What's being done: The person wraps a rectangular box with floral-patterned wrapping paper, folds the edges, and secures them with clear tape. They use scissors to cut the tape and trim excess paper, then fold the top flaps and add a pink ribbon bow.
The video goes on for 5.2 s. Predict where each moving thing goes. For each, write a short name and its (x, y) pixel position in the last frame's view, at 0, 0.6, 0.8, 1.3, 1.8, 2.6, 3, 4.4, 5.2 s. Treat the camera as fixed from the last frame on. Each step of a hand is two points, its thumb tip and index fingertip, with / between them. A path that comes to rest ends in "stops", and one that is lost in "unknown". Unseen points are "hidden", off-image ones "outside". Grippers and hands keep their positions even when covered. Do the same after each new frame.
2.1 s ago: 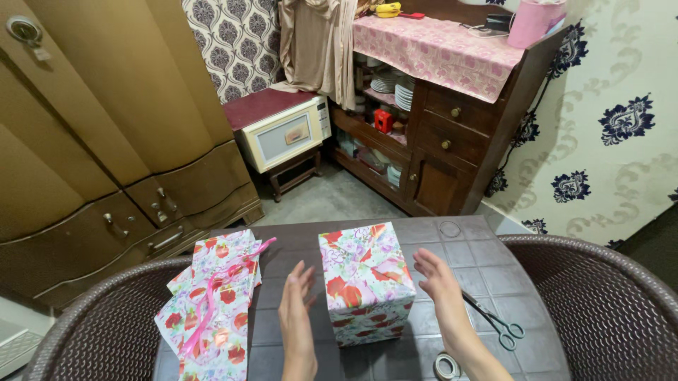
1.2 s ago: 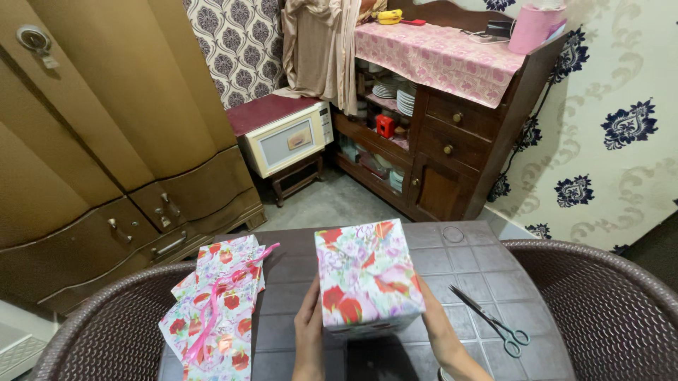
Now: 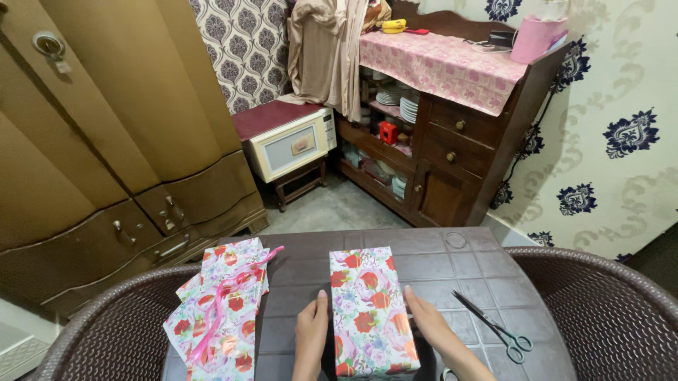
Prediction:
small roll of clear tape: (449, 376) (449, 376) outside (499, 354) (507, 361) (513, 347) (512, 355) (509, 349) (497, 340)
green-handled scissors: (495, 327) (495, 327) (495, 327) (495, 327) (495, 327) (495, 327) (504, 333) (552, 368) (552, 361)
left hand: (322, 293)/(331, 304) (391, 302)/(388, 292) (457, 342)/(459, 331) (477, 362)/(475, 341) (490, 371)/(467, 344) (483, 356)/(485, 353) (475, 349)/(478, 336) (464, 341)/(475, 319) (465, 343)/(470, 302)
right hand: (408, 292)/(395, 306) (461, 351)/(456, 333) outside/(461, 377) (487, 362)/(482, 357) (503, 341)/(494, 338) (512, 326)/(503, 312) (515, 360)/(521, 340) outside outside/(538, 368)

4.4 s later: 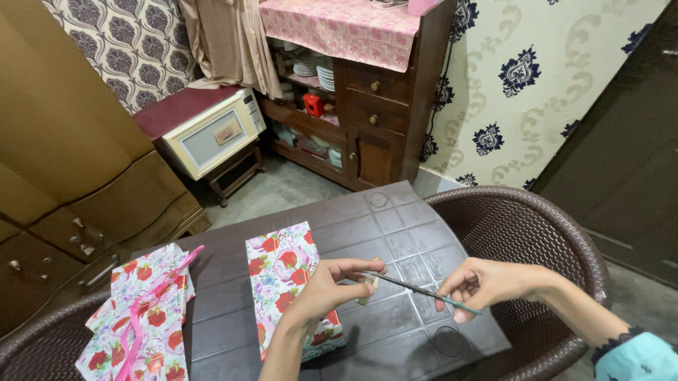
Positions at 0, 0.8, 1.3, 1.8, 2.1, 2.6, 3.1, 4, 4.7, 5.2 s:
small roll of clear tape: (367, 289) (371, 284) (393, 286) (412, 288) (411, 281) (406, 284) hidden hidden hidden (369, 288)
green-handled scissors: (429, 293) (443, 286) (430, 269) (431, 260) (432, 245) (433, 235) (403, 288) (419, 263) (411, 262) (411, 267)
curled strip of brownish tape: hidden hidden hidden hidden (413, 262) (418, 275) (394, 267) (419, 236) stops
left hand: (371, 290)/(381, 267) (378, 290)/(380, 252) (403, 291)/(407, 262) (417, 294)/(414, 246) (427, 300)/(408, 240) (420, 305)/(405, 246) (377, 302)/(350, 249) (393, 295)/(364, 249) (381, 256)/(352, 222) (254, 258)/(237, 232)
right hand: (458, 324)/(441, 315) (463, 308)/(448, 294) (437, 286)/(441, 272) (424, 281)/(425, 274) (425, 268)/(427, 258) (430, 256)/(429, 245) (418, 310)/(422, 296) (435, 294)/(438, 272) (429, 280)/(430, 280) (295, 259)/(294, 248)

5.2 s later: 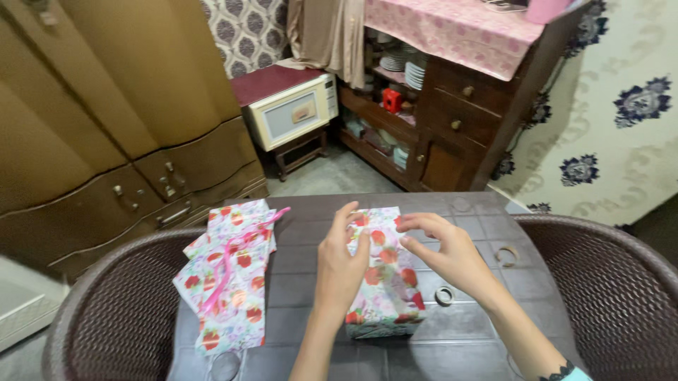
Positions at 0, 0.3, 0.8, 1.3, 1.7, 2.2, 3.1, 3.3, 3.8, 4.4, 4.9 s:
pink ribbon: (230, 252) (230, 252) (230, 252) (244, 235) (293, 220) (358, 252) (429, 245) (410, 227) (414, 238) (420, 243) (416, 251)
left hand: (366, 230)/(353, 202) (279, 240)/(266, 215) (233, 248)/(222, 235) (237, 241)/(228, 227) (283, 235)/(278, 220) (350, 264)/(351, 242) (356, 260)/(358, 261) (372, 253)/(376, 256) (392, 255)/(394, 251) (377, 238)/(392, 252) (379, 257)/(380, 244)
right hand: (403, 241)/(400, 231) (336, 245)/(334, 235) (265, 254)/(263, 246) (272, 257)/(270, 251) (293, 220)/(286, 221) (394, 198)/(376, 206) (520, 217)/(488, 222) (481, 233)/(465, 234) (407, 263)/(396, 246) (402, 260)/(403, 243) (400, 260)/(400, 251)

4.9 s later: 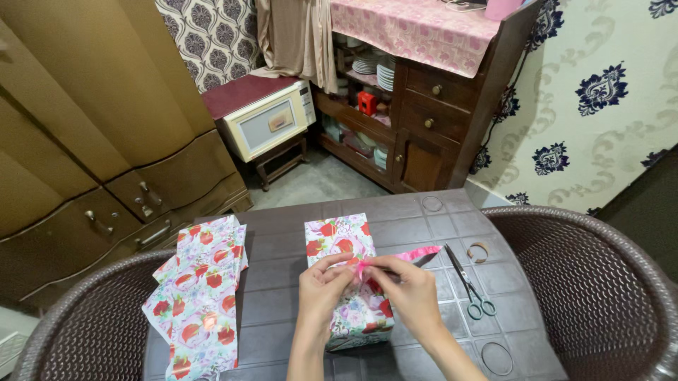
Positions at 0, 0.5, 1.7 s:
left hand: (352, 270)/(352, 257) (350, 263)/(370, 281) (370, 274)/(365, 270)
right hand: (372, 272)/(371, 263) (388, 271)/(384, 260) (384, 288)/(384, 277)

